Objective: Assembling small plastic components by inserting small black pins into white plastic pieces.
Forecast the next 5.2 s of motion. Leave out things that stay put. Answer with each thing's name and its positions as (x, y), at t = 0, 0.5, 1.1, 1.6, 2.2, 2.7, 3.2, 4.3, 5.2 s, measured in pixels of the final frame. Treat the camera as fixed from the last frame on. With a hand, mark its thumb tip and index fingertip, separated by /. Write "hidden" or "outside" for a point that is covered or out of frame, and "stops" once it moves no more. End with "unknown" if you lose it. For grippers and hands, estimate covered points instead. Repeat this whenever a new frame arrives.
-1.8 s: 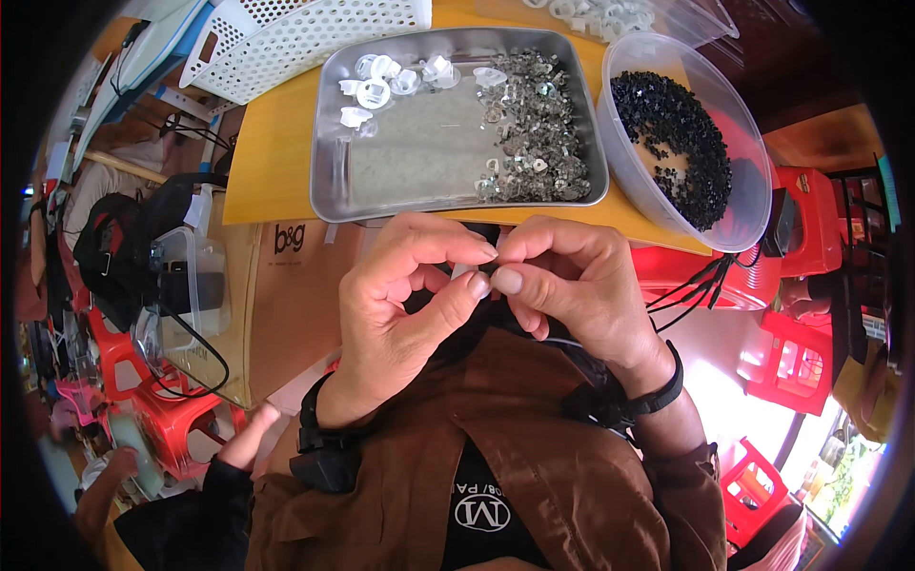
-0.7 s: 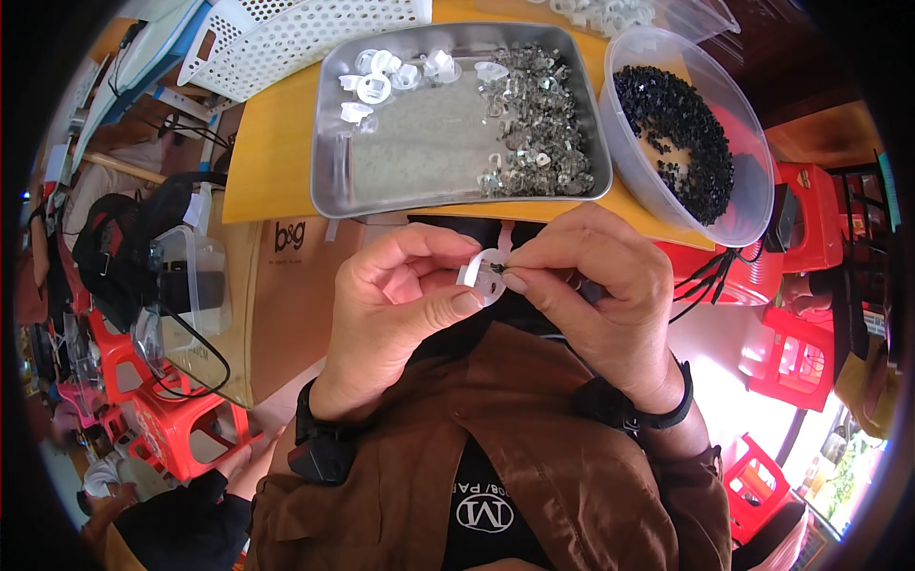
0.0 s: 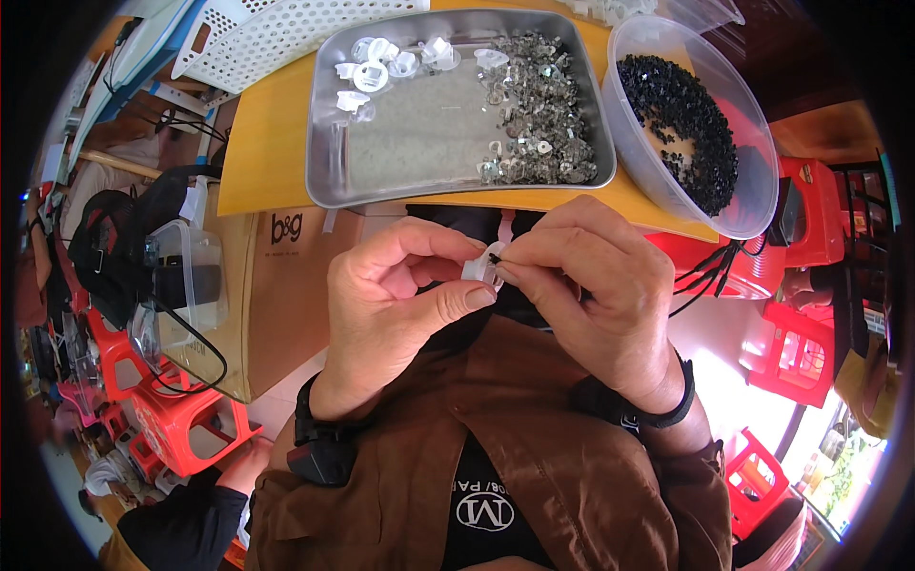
white round plastic piece: (485, 267) (483, 259) (492, 248) (492, 252) (496, 235) (497, 249) (496, 234) (492, 252) (497, 253)
small black pin: (495, 258) (487, 249) (491, 248) hidden hidden hidden (490, 229) (484, 246) (490, 250)
left hand: (486, 295)/(475, 244) (484, 285)/(470, 241) (482, 266)/(467, 237) (482, 264)/(461, 240) (488, 250)/(468, 222) (479, 258)/(472, 241) (486, 258)/(479, 214) (474, 262)/(470, 219) (484, 278)/(480, 232)
right hand: (516, 263)/(519, 249) (507, 250)/(514, 235) (504, 249)/(518, 229) (504, 253)/(523, 236) (501, 243)/(513, 213) (494, 256)/(510, 232) (513, 230)/(513, 203) (508, 253)/(512, 224) (515, 255)/(519, 225)

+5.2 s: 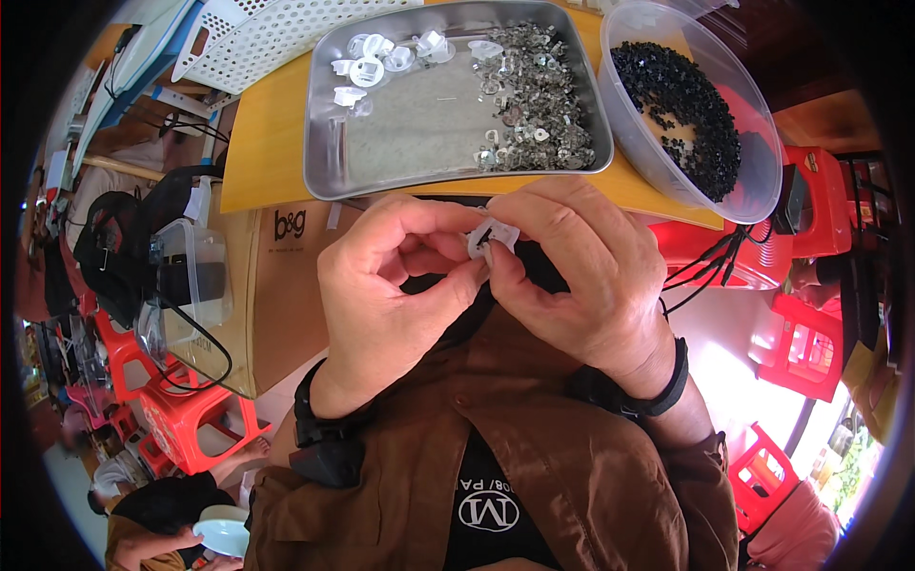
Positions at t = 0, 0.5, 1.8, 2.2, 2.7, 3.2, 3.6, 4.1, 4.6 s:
white round plastic piece: (492, 238) (496, 239) (478, 236) (474, 222) (471, 219) (453, 226) (462, 216) hidden hidden
small black pin: (485, 236) hidden hidden (471, 222) hidden hidden hidden hidden hidden
white round plastic piece: (485, 49) (485, 49) (485, 49) (485, 49) (485, 49) (485, 49) (485, 49) (485, 49) (471, 70)
left hand: (481, 265)/(475, 218) (485, 269)/(483, 232) (472, 251)/(457, 227) (476, 243)/(456, 213) (452, 240)/(435, 224) (444, 251)/(420, 241) (446, 247)/(409, 211) (382, 254)/(377, 228) (381, 239)/(366, 212)
right hand: (510, 241)/(511, 208) (518, 248)/(520, 220) (504, 251)/(506, 234) (498, 234)/(501, 213) (495, 229)/(497, 206) (475, 233)/(472, 214) (492, 217)/(483, 181) (504, 24)/(487, 10) (490, 68)/(489, 58)

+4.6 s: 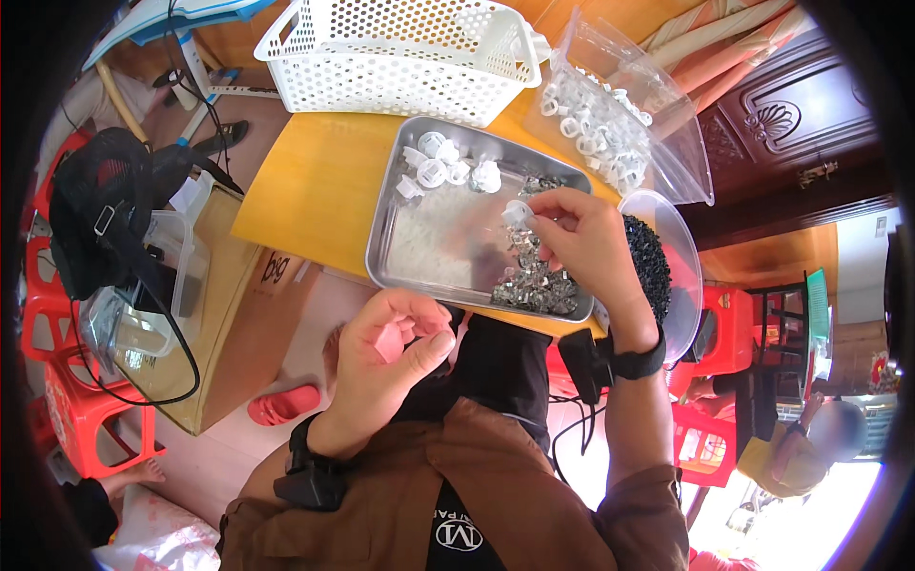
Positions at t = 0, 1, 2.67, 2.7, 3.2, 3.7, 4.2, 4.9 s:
white round plastic piece: (518, 214) (527, 343) (465, 324) (464, 324) (488, 329) (530, 360) (538, 391) (525, 396)
small metal clip: hidden hidden hidden hidden (520, 302) (529, 342) (540, 364) (532, 374)
left hand: (448, 344)/(438, 317) (518, 360)/(515, 311) (435, 315)/(454, 294) (434, 315)/(454, 294) (465, 319)/(474, 295) (528, 353)/(526, 328) (533, 371)/(535, 357) (523, 380)/(520, 371)
right hand: (535, 221)/(534, 210) (554, 352)/(571, 330) (516, 270)/(514, 263) (514, 270)/(512, 263) (532, 308)/(529, 301) (530, 349)/(544, 341) (542, 368)/(560, 357) (545, 373)/(559, 362)

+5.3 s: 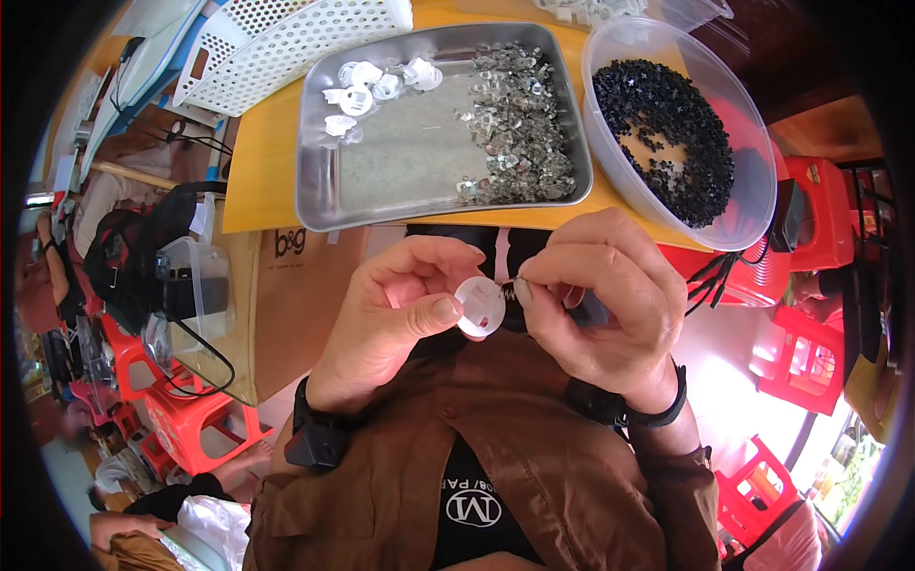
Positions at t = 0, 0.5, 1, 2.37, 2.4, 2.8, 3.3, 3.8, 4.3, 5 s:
white round plastic piece: (479, 305) (482, 308) (480, 304) (483, 266) (483, 266) (476, 272) (477, 275) (469, 265) (478, 264) (438, 252)
small metal clip: (508, 290) (490, 302) (481, 304) (479, 267) (479, 268) (471, 274) (471, 275) (467, 264) (453, 258) (436, 252)
left hand: (454, 305)/(469, 252) (462, 329)/(465, 265) (470, 310)/(468, 272) (468, 296)/(468, 242) (468, 298)/(469, 239) (452, 294)/(460, 239) (461, 297)/(460, 252) (458, 287)/(452, 231) (463, 288)/(461, 239) (413, 269)/(408, 222)
right hand: (531, 285)/(538, 270) (516, 302)/(520, 294) (511, 303)/(505, 296) (514, 305)/(506, 266) (513, 298)/(506, 260) (511, 301)/(498, 264) (511, 313)/(496, 268) (513, 296)/(503, 255) (509, 304)/(493, 252) (722, 177)/(719, 158)

